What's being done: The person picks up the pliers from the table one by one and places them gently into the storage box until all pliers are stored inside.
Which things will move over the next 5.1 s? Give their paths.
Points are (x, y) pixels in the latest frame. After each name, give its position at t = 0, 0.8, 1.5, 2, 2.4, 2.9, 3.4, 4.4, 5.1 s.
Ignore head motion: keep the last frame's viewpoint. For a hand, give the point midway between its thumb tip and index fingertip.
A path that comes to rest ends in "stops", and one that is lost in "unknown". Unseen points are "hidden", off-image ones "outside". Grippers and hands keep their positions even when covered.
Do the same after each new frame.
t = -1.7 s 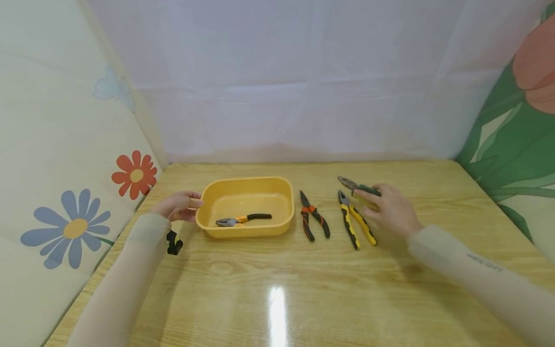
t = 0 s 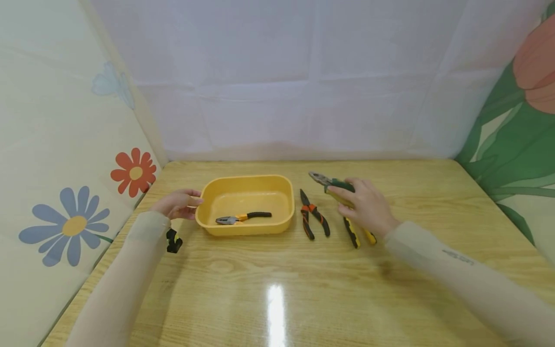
green and yellow pliers: (332, 183) (319, 182) (311, 180) (302, 181) (293, 183) (286, 182) (280, 181) (263, 184) (256, 187)
right hand: (339, 197) (326, 197) (318, 195) (308, 197) (300, 197) (293, 196) (286, 196) (269, 198) (263, 201)

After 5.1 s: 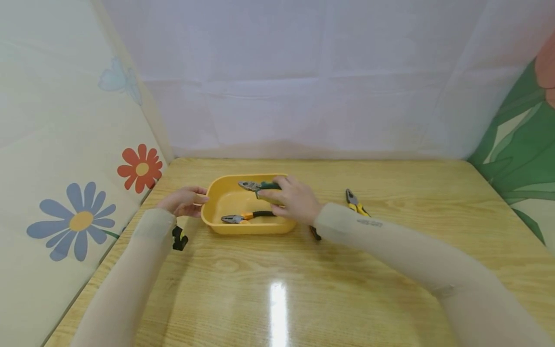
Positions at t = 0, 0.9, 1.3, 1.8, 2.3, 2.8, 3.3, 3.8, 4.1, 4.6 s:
green and yellow pliers: (262, 186) (252, 188) (250, 188) (248, 191) (246, 194) (247, 195) (248, 196) (251, 198) stops
right hand: (268, 200) (257, 202) (254, 202) (251, 204) (248, 204) (253, 205) (255, 205) (266, 199) (276, 200) (286, 199)

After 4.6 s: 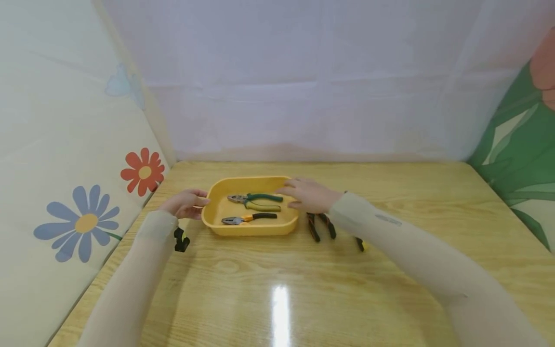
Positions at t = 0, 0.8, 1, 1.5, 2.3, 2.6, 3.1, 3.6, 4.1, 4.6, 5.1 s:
yellow and black pliers: (360, 244) (360, 244) (360, 244) (360, 244) (360, 244) (360, 244) (360, 244) (360, 244) (360, 244) (355, 213) (357, 214)
right hand: (284, 200) (304, 195) (311, 194) (320, 194) (331, 196) (336, 197) (343, 201) (350, 209) (355, 217) (357, 223) (357, 226)

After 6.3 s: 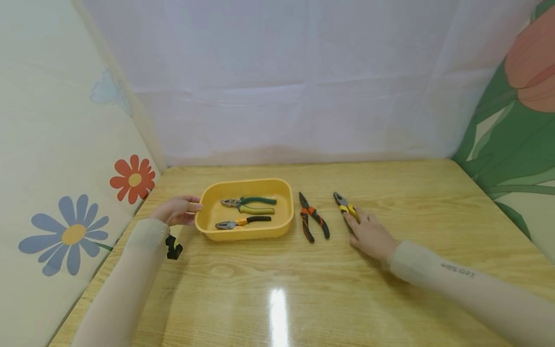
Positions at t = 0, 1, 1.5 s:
yellow and black pliers: (349, 211) (347, 199) (345, 194)
right hand: (354, 225) (355, 210) (356, 206)

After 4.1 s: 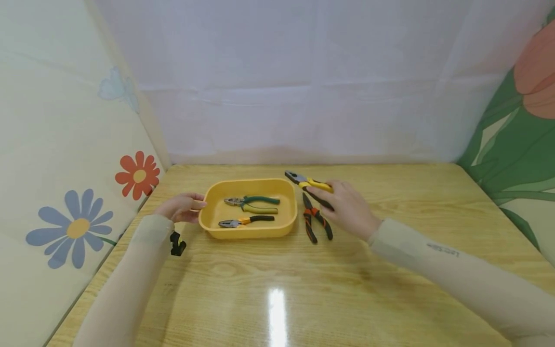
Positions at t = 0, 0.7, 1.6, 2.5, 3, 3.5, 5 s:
yellow and black pliers: (309, 185) (300, 185) (288, 188) (277, 190) (269, 191) (261, 192) (243, 210)
right hand: (319, 198) (311, 199) (298, 200) (286, 202) (277, 204) (271, 206) (254, 217)

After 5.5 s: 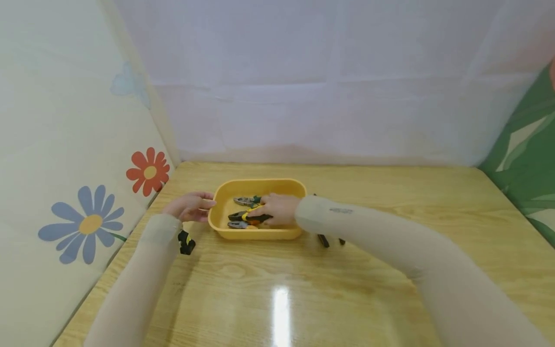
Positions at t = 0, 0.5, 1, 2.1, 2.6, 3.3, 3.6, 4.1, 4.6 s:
orange and black needle-nose pliers: (323, 239) (323, 239) (323, 239) (323, 239) (323, 239) (334, 218) stops
right hand: (259, 223) (253, 225) (259, 218) (313, 211) (321, 219) (318, 228) (316, 228) (321, 226) (325, 226)

